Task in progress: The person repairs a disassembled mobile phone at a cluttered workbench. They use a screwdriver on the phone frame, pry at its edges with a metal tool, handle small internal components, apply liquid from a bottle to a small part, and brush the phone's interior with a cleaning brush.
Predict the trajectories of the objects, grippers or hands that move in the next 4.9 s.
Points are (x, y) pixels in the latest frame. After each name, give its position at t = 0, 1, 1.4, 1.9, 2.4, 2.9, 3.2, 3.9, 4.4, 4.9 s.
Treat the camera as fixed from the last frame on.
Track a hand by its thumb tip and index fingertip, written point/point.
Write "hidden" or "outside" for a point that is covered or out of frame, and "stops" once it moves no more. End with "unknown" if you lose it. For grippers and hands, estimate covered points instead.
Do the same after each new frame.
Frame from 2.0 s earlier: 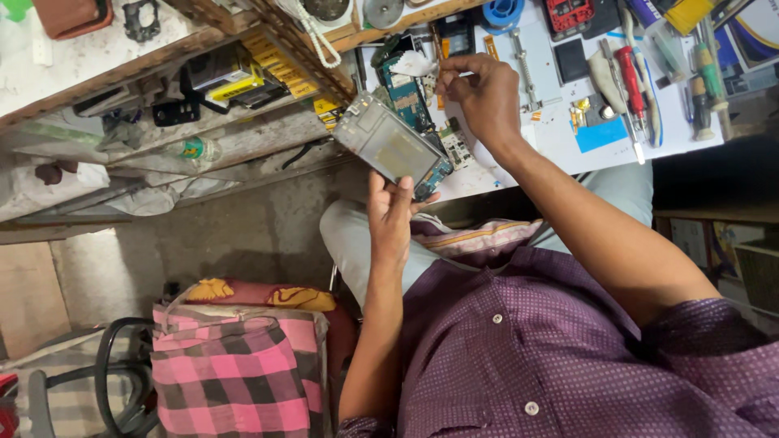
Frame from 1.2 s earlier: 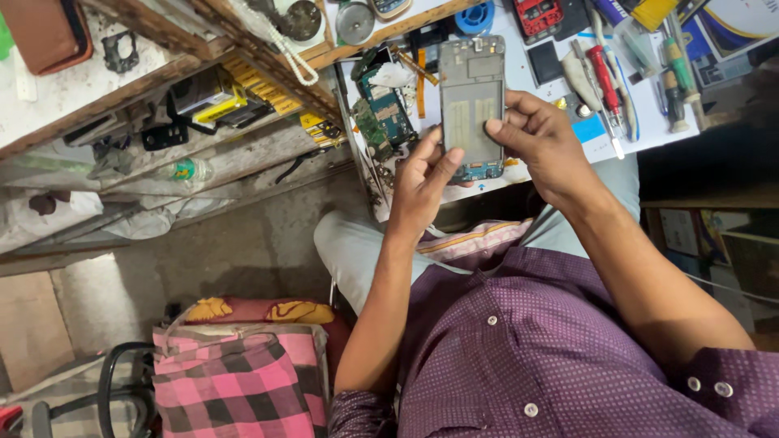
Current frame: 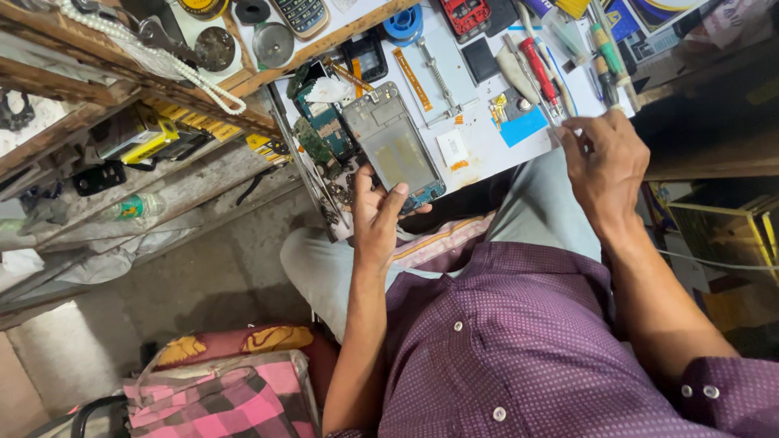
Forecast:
gray phone frame with blue circuit board: (393, 146) (393, 147) (392, 147) (394, 147) (394, 147) (394, 145) (395, 144) (380, 129) (383, 137) (383, 149)
thin metal pry tool: (536, 88) (536, 88) (537, 88) (542, 87) (542, 89) (550, 91) (588, 97) (536, 130) (521, 140) (514, 150)
left hand: (403, 186)/(387, 157) (403, 185)/(386, 155) (403, 185)/(388, 155) (406, 186)/(391, 158) (404, 186)/(388, 158) (405, 185)/(390, 158) (406, 184)/(391, 159) (406, 164)/(397, 141) (411, 164)/(397, 141) (414, 167)/(405, 148)
right hand: (560, 132)/(570, 128) (557, 140)/(570, 126) (563, 146)/(558, 126) (557, 136)/(579, 113) (576, 131)/(570, 117) (581, 139)/(576, 110) (594, 126)/(583, 103) (485, 142)/(481, 142) (472, 149)/(477, 145) (472, 152)/(476, 150)

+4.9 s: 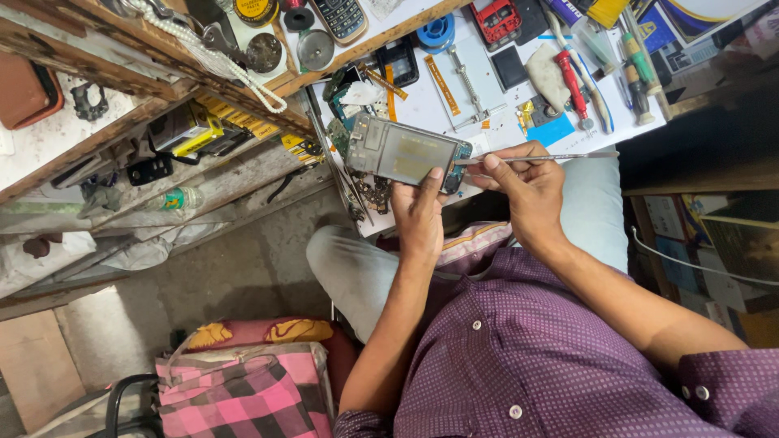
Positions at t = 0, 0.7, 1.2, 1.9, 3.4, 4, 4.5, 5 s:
gray phone frame with blue circuit board: (408, 153) (409, 162) (409, 161) (411, 161) (411, 164) (408, 144) (408, 145) (417, 138)
thin metal pry tool: (536, 158) (537, 163) (528, 157) (528, 158) (530, 157) (541, 166) (533, 188) (544, 152)
right hand: (494, 159)/(498, 157) (493, 160)/(495, 159) (496, 156)/(493, 157) (497, 157)/(495, 159) (496, 159)/(495, 162) (495, 168)/(495, 164) (483, 183)/(481, 178) (501, 160)/(503, 158)

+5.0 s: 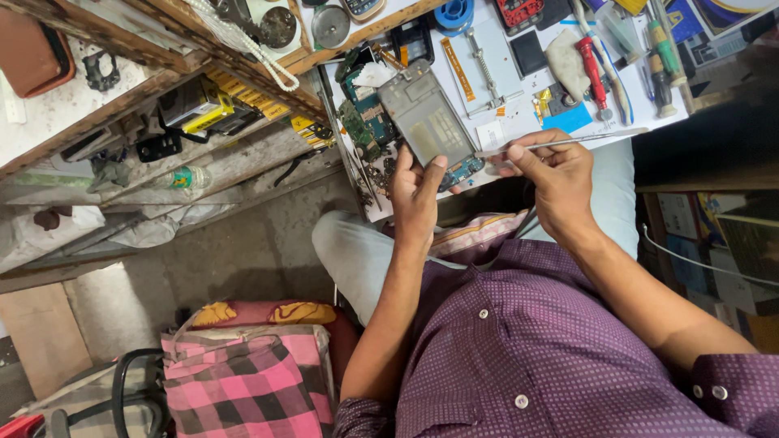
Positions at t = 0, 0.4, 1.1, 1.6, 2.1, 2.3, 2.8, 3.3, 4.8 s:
gray phone frame with blue circuit board: (430, 124) (437, 122) (453, 129) (457, 131) (451, 129) (451, 129) (454, 130) (452, 129) (423, 120)
thin metal pry tool: (560, 142) (534, 151) (544, 148) (548, 146) (551, 150) (548, 151) (544, 150) (557, 163) (605, 86)
left hand: (440, 157)/(433, 134) (446, 159)/(429, 128) (456, 168)/(436, 131) (455, 165)/(441, 131) (450, 162)/(436, 130) (449, 161)/(435, 129) (450, 163)/(433, 127) (450, 166)/(434, 128) (440, 169)/(407, 126)
right hand: (515, 149)/(517, 148) (504, 158)/(505, 153) (503, 168)/(503, 162) (509, 165)/(511, 158) (508, 165)/(509, 160) (505, 167)/(507, 161) (504, 167)/(504, 160) (505, 179)/(503, 174) (601, 124)/(612, 96)

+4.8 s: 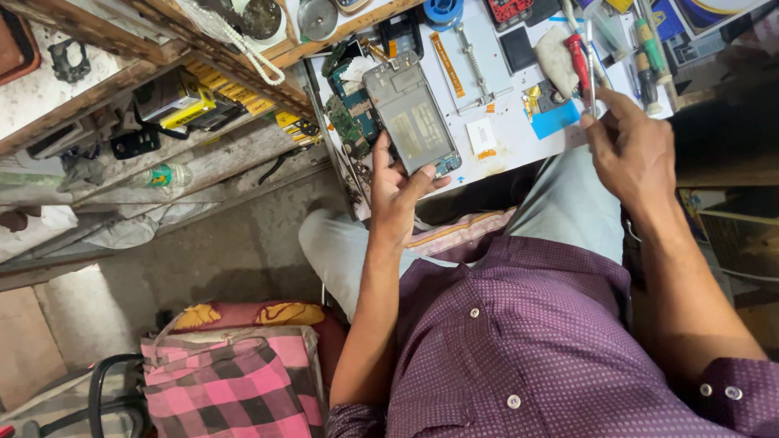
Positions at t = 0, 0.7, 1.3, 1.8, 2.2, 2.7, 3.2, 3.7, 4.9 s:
gray phone frame with blue circuit board: (411, 117) (414, 113) (422, 117) (419, 120) (419, 123) (416, 128) (374, 133) (380, 133) (385, 131)
thin metal pry tool: (592, 85) (574, 79) (574, 79) (574, 79) (574, 79) (574, 79) (574, 79) (574, 79) (571, 56)
white and blue toothbrush: (596, 58) (596, 58) (596, 58) (596, 58) (596, 58) (596, 58) (596, 58) (596, 58) (589, 41)
left hand: (429, 167)/(395, 124) (427, 161)/(399, 123) (434, 165)/(406, 128) (434, 168)/(414, 129) (433, 171)/(416, 131) (432, 177)/(410, 134) (395, 176)/(372, 134) (400, 179)/(375, 134) (405, 172)/(384, 132)
right hand: (587, 122)/(598, 95) (510, 155)/(503, 143) (469, 181)/(462, 170) (469, 181)/(462, 170) (471, 181)/(463, 171) (470, 185)/(452, 169) (510, 197)/(505, 186) (593, 132)/(611, 139) (602, 98)/(598, 80)

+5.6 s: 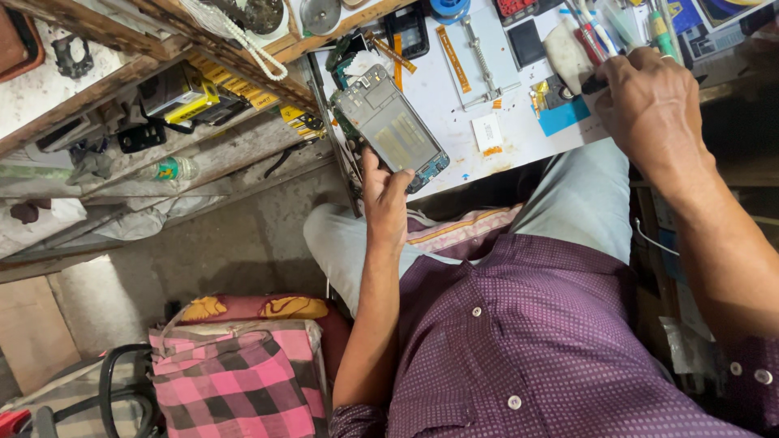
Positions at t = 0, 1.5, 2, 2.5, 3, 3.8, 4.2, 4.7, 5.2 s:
gray phone frame with blue circuit board: (389, 128) (387, 123) (389, 126) (391, 129) (392, 130) (396, 130) (407, 128) (417, 129) (416, 130)
thin metal pry tool: (588, 43) (655, 107) (552, 137) (553, 132) (549, 135) (551, 134) (555, 106) (547, 113) (555, 108)
white and blue toothbrush: (601, 36) (615, 51) stops
left hand: (410, 171)/(388, 129) (418, 164)/(387, 124) (424, 156)/(397, 123) (430, 160)/(395, 128) (434, 163)/(400, 132) (435, 169)/(402, 134) (442, 176)/(420, 141) stops
right hand: (609, 91)/(609, 76) (581, 117)/(595, 111) (512, 135)/(495, 138) (515, 131)/(494, 133) (508, 133)/(488, 133) (498, 140)/(483, 139) (508, 134)/(493, 143) (506, 140)/(492, 150) (524, 126)/(507, 138)

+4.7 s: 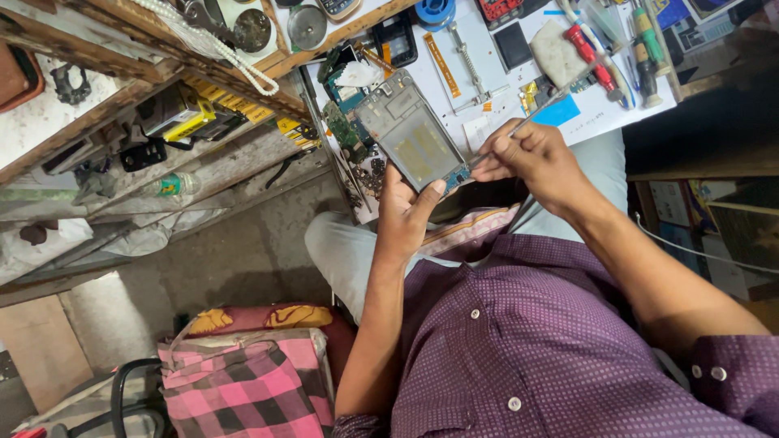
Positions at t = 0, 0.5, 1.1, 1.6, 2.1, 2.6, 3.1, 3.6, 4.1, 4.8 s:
gray phone frame with blue circuit board: (410, 134) (409, 135) (382, 135) (374, 136) (380, 140) (369, 139) (382, 140) (383, 138) (385, 139) (392, 141)
thin metal pry tool: (538, 112) (545, 106) (605, 90) (560, 144) (478, 198) (524, 168) (515, 174) stops
left hand: (440, 183)/(419, 147) (438, 180)/(415, 144) (418, 177)/(393, 139) (411, 172)/(387, 142) (419, 167)/(387, 138) (403, 177)/(381, 145) (412, 181)/(392, 146) (416, 181)/(395, 149) (419, 181)/(396, 148) (422, 183)/(402, 149)
right hand: (499, 141)/(486, 151) (516, 125)/(500, 138) (586, 179)/(592, 77) (583, 132)/(563, 142) (472, 195)/(461, 196) (506, 170)/(490, 151) (490, 178)/(485, 162) (491, 178)/(483, 164) (500, 179)/(482, 165) (490, 176)/(487, 165)

